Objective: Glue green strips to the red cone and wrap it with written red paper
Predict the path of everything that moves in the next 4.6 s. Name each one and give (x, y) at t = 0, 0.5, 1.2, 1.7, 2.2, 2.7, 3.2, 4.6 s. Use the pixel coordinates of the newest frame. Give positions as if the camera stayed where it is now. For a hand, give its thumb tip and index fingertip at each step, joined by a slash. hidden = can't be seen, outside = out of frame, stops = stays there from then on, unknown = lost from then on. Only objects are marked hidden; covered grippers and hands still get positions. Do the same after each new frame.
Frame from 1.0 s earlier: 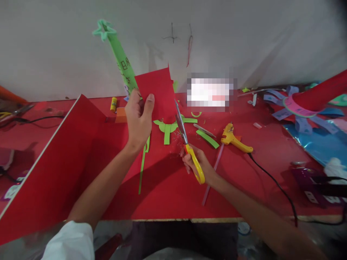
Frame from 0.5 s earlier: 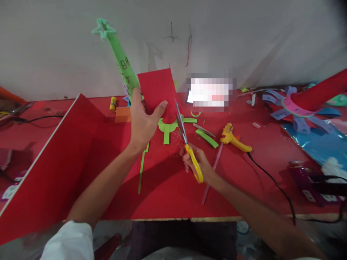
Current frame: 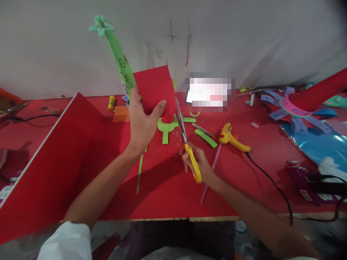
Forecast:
small red paper piece: (156, 92) (156, 91) (155, 92) (154, 92) (156, 94) (163, 98) (164, 98) (176, 109)
yellow-handled scissors: (186, 142) (186, 142) (186, 143) (186, 142) (187, 141) (188, 140) (189, 140) (193, 137)
left hand: (168, 102)/(154, 90) (168, 101)/(154, 91) (167, 102)/(153, 91) (168, 102)/(154, 90) (169, 103)/(156, 90) (176, 109)/(164, 94) (175, 108)/(164, 94) (185, 117)/(176, 101)

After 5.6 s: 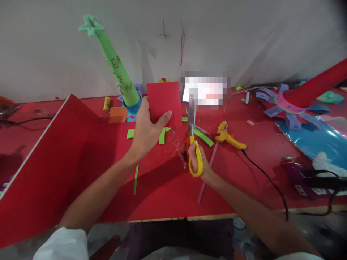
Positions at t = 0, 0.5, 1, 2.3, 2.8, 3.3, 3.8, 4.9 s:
small red paper piece: (164, 103) (160, 100) (160, 101) (159, 100) (158, 100) (158, 100) (156, 99) (152, 96)
yellow-handled scissors: (192, 135) (185, 140) (184, 140) (185, 141) (185, 141) (184, 141) (186, 138) (181, 143)
left hand: (173, 112)/(164, 95) (171, 109)/(160, 92) (171, 110)/(160, 94) (168, 109)/(159, 92) (169, 109)/(159, 92) (169, 109)/(159, 92) (167, 108)/(159, 90) (164, 105)/(154, 87)
right hand: (189, 143)/(184, 151) (183, 150)/(180, 156) (180, 149)/(181, 155) (182, 152)/(179, 157) (181, 152)/(181, 158) (177, 151)/(183, 158) (184, 148)/(178, 154) (178, 153)/(179, 158)

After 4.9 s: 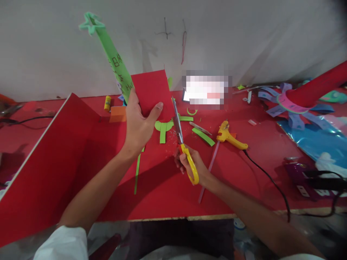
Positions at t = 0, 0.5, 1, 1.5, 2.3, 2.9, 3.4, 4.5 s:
small red paper piece: (152, 95) (155, 97) (155, 96) (154, 95) (151, 94) (149, 94) (149, 93) (172, 108)
yellow-handled scissors: (182, 142) (183, 142) (187, 139) (182, 142) (182, 143) (184, 141) (181, 144) (195, 135)
left hand: (165, 104)/(155, 86) (167, 106)/(156, 89) (166, 105)/(157, 89) (165, 105)/(155, 87) (164, 103)/(152, 87) (162, 103)/(151, 87) (162, 101)/(151, 83) (172, 114)/(172, 104)
right hand: (178, 153)/(179, 158) (177, 152)/(181, 158) (184, 148)/(180, 155) (180, 153)/(176, 157) (179, 153)/(180, 159) (179, 151)/(180, 158) (180, 154)/(178, 160) (189, 144)/(187, 151)

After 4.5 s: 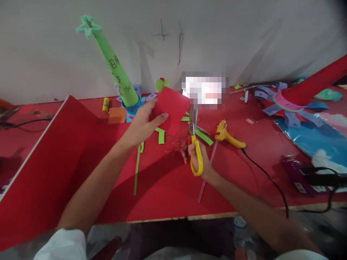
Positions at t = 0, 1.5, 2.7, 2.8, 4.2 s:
small red paper piece: (170, 109) (169, 108) (164, 105) stops
yellow-handled scissors: (194, 135) (190, 134) (190, 136) (188, 136) (185, 137)
left hand: (170, 114)/(170, 104) (166, 112)/(162, 111) (168, 111)/(165, 100) (168, 111)/(166, 100) (168, 111)/(167, 103)
right hand: (187, 144)/(185, 151) (187, 142)/(188, 151) (187, 145)/(186, 151) (185, 146)/(184, 151) (179, 147)/(182, 153)

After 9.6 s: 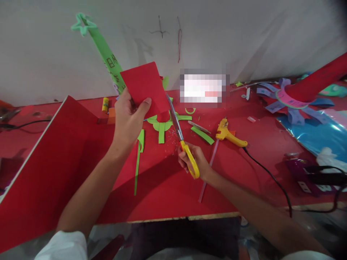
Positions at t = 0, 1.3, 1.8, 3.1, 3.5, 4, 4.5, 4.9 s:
small red paper piece: (145, 89) (146, 88) (146, 87) (149, 89) (150, 90) (160, 98) (159, 98) (164, 100)
left hand: (153, 98)/(150, 87) (153, 99)/(150, 89) (153, 99)/(150, 88) (156, 99)/(153, 90) (158, 100)/(154, 90) (165, 106)/(162, 99) (167, 106)/(163, 99) (168, 108)/(165, 101)

